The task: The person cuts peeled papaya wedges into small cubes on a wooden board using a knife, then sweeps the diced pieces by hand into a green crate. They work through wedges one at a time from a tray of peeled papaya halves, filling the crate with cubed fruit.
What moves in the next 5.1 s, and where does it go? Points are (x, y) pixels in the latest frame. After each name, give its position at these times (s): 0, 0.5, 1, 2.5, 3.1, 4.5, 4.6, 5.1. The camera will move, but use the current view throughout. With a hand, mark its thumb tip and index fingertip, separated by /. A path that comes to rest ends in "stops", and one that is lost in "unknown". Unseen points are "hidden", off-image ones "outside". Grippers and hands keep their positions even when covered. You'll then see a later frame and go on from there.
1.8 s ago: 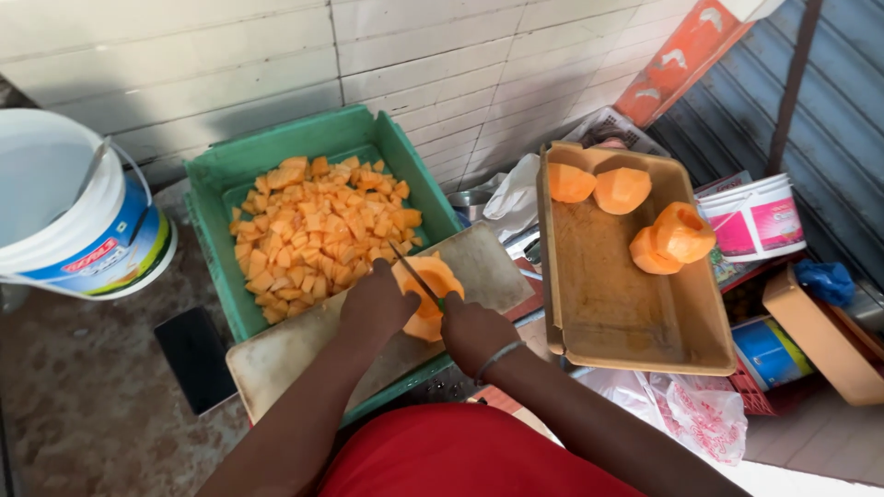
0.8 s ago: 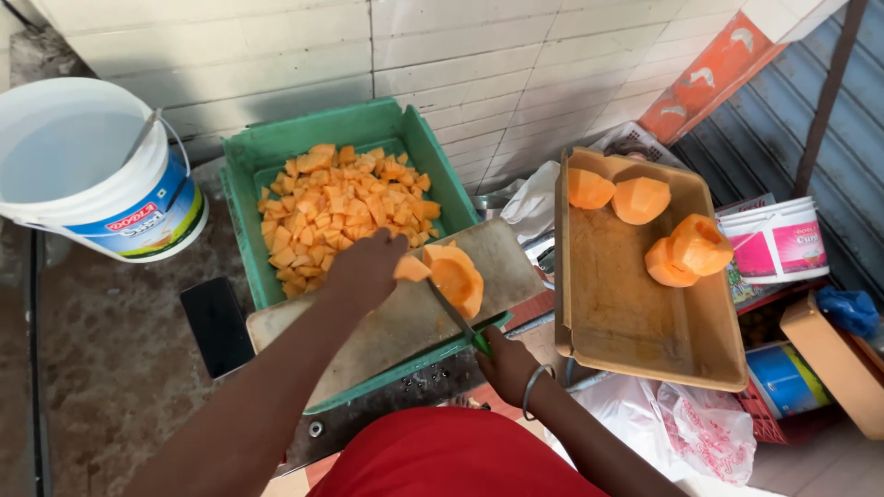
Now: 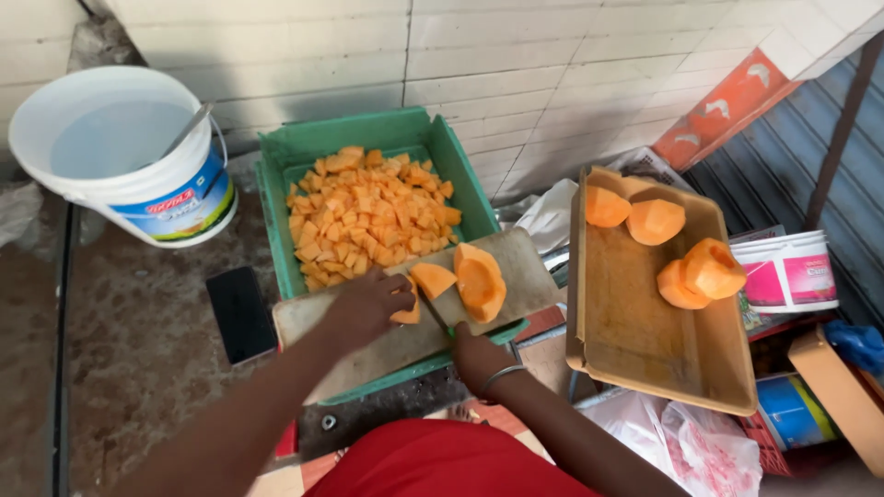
green-handled knife: (434, 312) (414, 277) (418, 302) (409, 314) (471, 298) (499, 284) (510, 293) (503, 297)
peeled papaya wedge: (406, 306) (394, 295) (394, 294) (407, 285) (395, 298) hidden hidden hidden
peeled papaya wedge: (434, 279) (434, 279) (434, 279) (434, 279) (434, 279) (434, 279) (434, 279) (412, 283)
left hand: (389, 323)/(405, 297) (376, 291)/(398, 292) (375, 293)/(404, 291) (386, 305)/(392, 301) (401, 327)/(410, 295) (392, 278)/(388, 261) (380, 245)/(383, 228) (401, 305)/(434, 287)
right hand: (456, 345)/(459, 336) (438, 319)/(448, 312) (441, 330)/(443, 321) (435, 341)/(437, 330) (471, 350)/(482, 343) (492, 335)/(504, 323) (508, 348)/(518, 338) (505, 350)/(515, 340)

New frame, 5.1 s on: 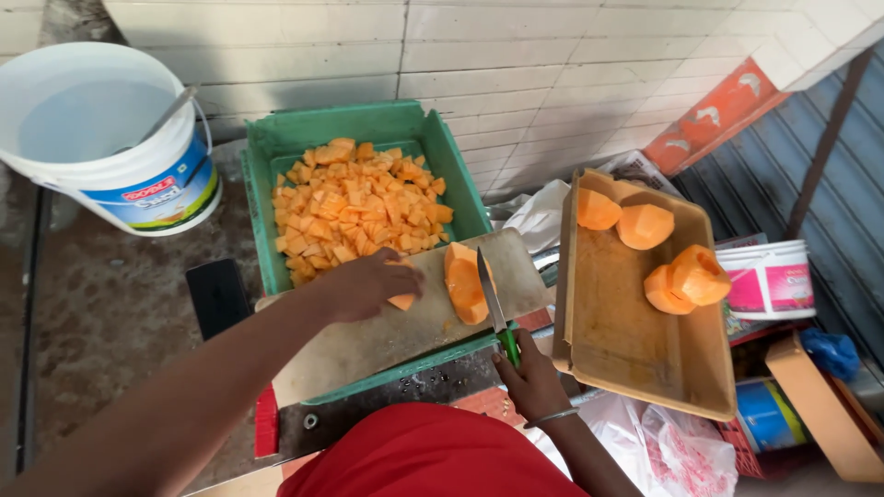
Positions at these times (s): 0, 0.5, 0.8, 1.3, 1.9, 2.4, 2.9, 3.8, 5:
green-handled knife: (493, 301) (444, 303) (428, 309) (424, 331) (430, 331) (487, 300) (478, 304) (455, 298) (461, 278)
peeled papaya wedge: (402, 290) (410, 305) (408, 307) (412, 304) (418, 293) (403, 303) (406, 306) (413, 308) (417, 311)
left hand: (389, 310)/(423, 292) (382, 322)/(415, 307) (385, 319)/(401, 314) (389, 315)/(393, 318) (390, 315)/(395, 312) (390, 283)/(407, 266) (391, 290)/(413, 283) (393, 296)/(416, 286) (414, 305)/(406, 291)
right hand: (495, 355)/(504, 344) (464, 352)/(470, 323) (463, 360)/(461, 339) (454, 365)/(452, 342) (447, 364)/(448, 347) (488, 359)/(496, 342) (475, 362)/(489, 346) (457, 348)/(465, 341) (449, 325)/(449, 316)

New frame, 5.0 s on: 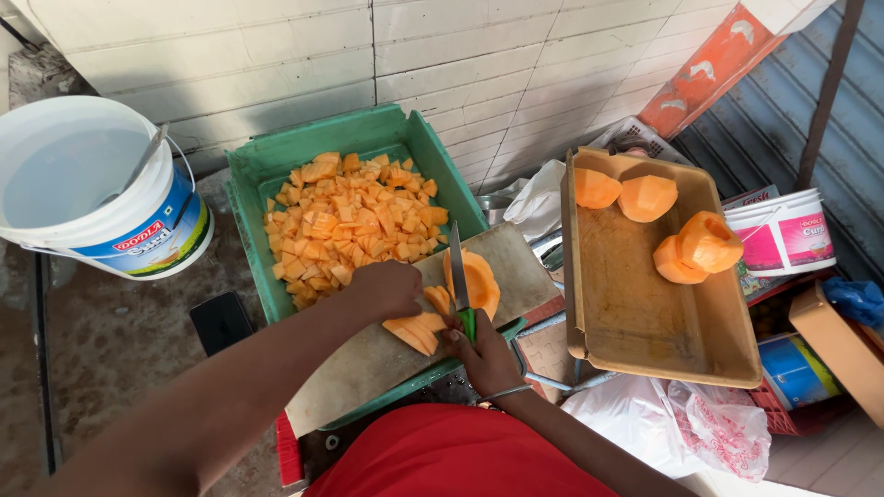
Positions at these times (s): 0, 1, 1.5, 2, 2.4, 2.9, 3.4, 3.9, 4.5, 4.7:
green-handled knife: (460, 283) (500, 290) (414, 297) (427, 285) (540, 317) (491, 275) (491, 307) (455, 303) (450, 309) (443, 298)
peeled papaya half: (474, 283) (474, 283) (474, 283) (474, 283) (466, 290) (474, 288) (497, 293) stops
peeled papaya wedge: (418, 323) (424, 328) (401, 307) hidden hidden hidden hidden hidden hidden hidden
left hand: (417, 315)/(407, 301) (419, 351)/(440, 310) (408, 346)/(370, 282) (425, 359)/(425, 316) (443, 289)/(474, 244) (457, 295)/(442, 271) (422, 320)/(438, 311) (409, 316)/(437, 290) (414, 314)/(435, 299) (417, 318)/(436, 300)
right hand: (453, 332)/(453, 323) (482, 339)/(484, 336) (434, 353)/(443, 338) (431, 338)/(445, 325) (532, 369)/(536, 361) (505, 332)/(511, 314) (510, 354)/(513, 329) (471, 334)/(480, 319) (468, 335)/(475, 323) (471, 348)/(474, 333)

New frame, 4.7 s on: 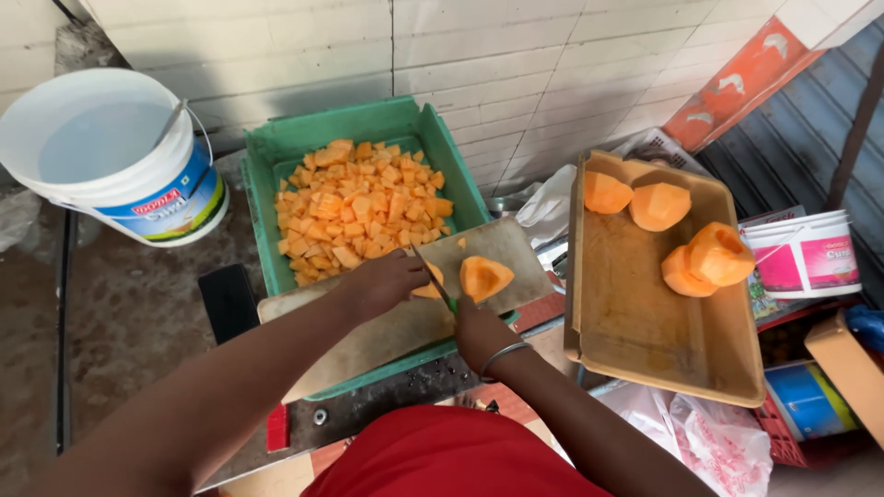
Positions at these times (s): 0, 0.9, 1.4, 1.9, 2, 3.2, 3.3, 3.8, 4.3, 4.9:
green-handled knife: (435, 283) (477, 274) (470, 289) (440, 306) (452, 307) (484, 292) (478, 298) (477, 304) (468, 307) (471, 286)
peeled papaya half: (485, 277) (485, 277) (485, 277) (485, 277) (485, 277) (449, 293) (451, 282) (454, 281) (450, 280) (452, 288)
left hand: (407, 299)/(426, 283) (421, 316)/(448, 283) (440, 279)/(430, 262) (406, 309)/(395, 276) (426, 323)/(429, 293) (429, 340)/(451, 320) (440, 326)/(454, 312) (440, 317)/(450, 291) (438, 313)/(445, 297) (437, 303)/(444, 286)
right hand: (458, 335)/(463, 321) (482, 317)/(495, 309) (482, 342)/(490, 326) (466, 343)/(465, 324) (467, 338)/(473, 322) (499, 342)/(507, 327) (492, 341)/(499, 323) (488, 338)/(493, 323) (489, 340)/(488, 324) (485, 340)/(497, 322)

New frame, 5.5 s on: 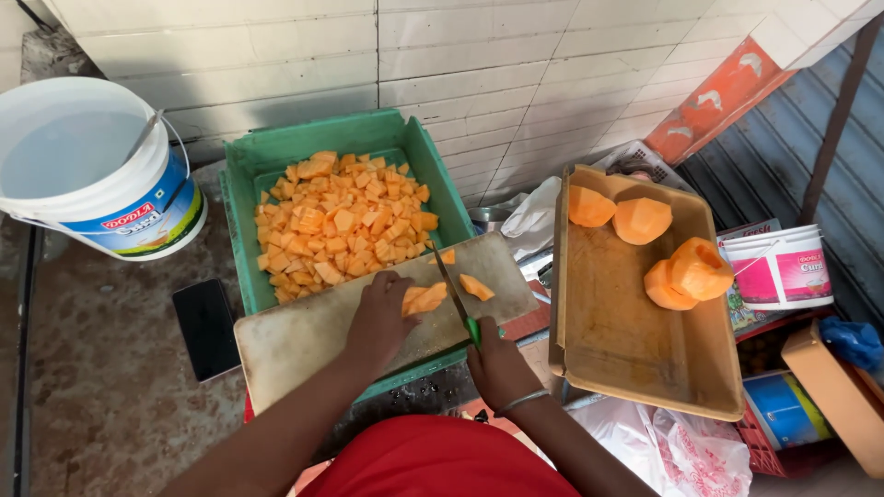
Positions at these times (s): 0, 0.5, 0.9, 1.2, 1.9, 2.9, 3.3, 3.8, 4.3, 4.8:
green-handled knife: (453, 290) (434, 326) (536, 295) (576, 317) (592, 170) (535, 228) (479, 322) (443, 307) (460, 321) (466, 315)
peeled papaya half: (424, 298) (422, 294) (455, 275) hidden hidden hidden hidden hidden hidden hidden
peeled papaya half: (590, 207) (590, 207) (590, 207) (590, 207) (584, 189) (508, 263) (406, 281) (443, 301) (482, 300) (482, 300)
left hand: (421, 324)/(415, 283) (418, 323)/(404, 296) (480, 323)/(490, 303) (403, 228)/(401, 224) (436, 330)/(433, 319) (428, 260)/(438, 263) (394, 289)/(364, 263) (422, 306)/(400, 280) (404, 309)/(391, 290) (414, 297)/(384, 280)
right hand: (470, 351)/(479, 332) (457, 357)/(459, 345) (530, 348)/(542, 331) (571, 365)/(581, 362) (583, 198)/(606, 170) (519, 294)/(526, 276) (490, 365)/(490, 349) (473, 343)/(474, 332) (483, 373)/(490, 359) (481, 368)/(489, 342)

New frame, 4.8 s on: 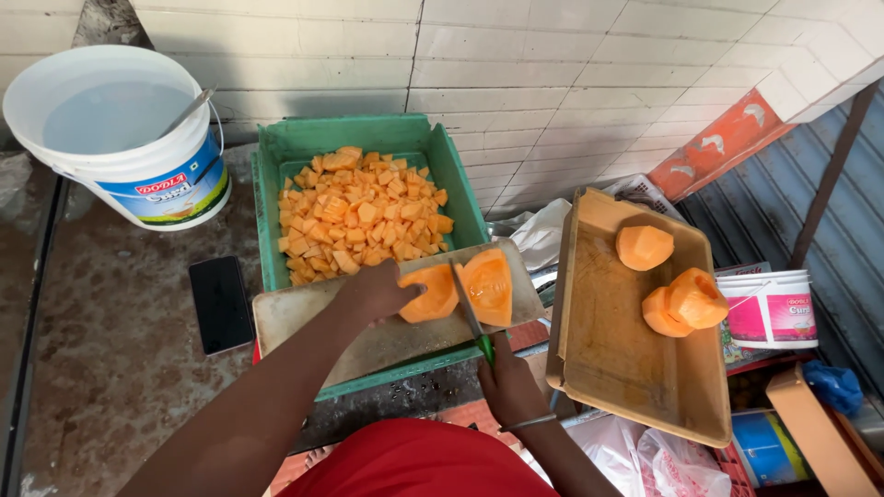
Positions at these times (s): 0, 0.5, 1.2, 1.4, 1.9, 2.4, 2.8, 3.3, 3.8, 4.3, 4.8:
green-handled knife: (470, 311) (430, 312) (437, 315) (433, 314) (424, 304) (429, 316) (483, 310) (411, 293) (465, 286) (518, 315) (461, 299)
peeled papaya wedge: (428, 293) (400, 298) (416, 308) (417, 309) (420, 306) (420, 306) (422, 314) (390, 306) hidden hidden hidden
peeled papaya wedge: hidden (441, 269) (441, 269) (441, 269) (441, 269) (441, 269) (441, 269) (441, 269) (441, 269) (436, 273) (423, 306)
left hand: (421, 290)/(393, 272) (401, 297)/(392, 293) (407, 334)/(406, 313) (407, 340)/(408, 318) (406, 339)/(409, 318) (400, 339)/(396, 329) (420, 341)/(433, 324) (371, 283)/(357, 269) (403, 290)/(402, 269) (434, 285)/(451, 261) (399, 324)/(423, 314)
right hand: (481, 362)/(490, 338) (447, 361)/(456, 347) (455, 362)/(459, 338) (454, 353)/(458, 343) (452, 358)/(456, 342) (450, 360)/(457, 346) (490, 365)/(499, 352) (431, 346)/(437, 327) (471, 339)/(482, 328) (509, 369)/(520, 362) (475, 353)/(484, 335)

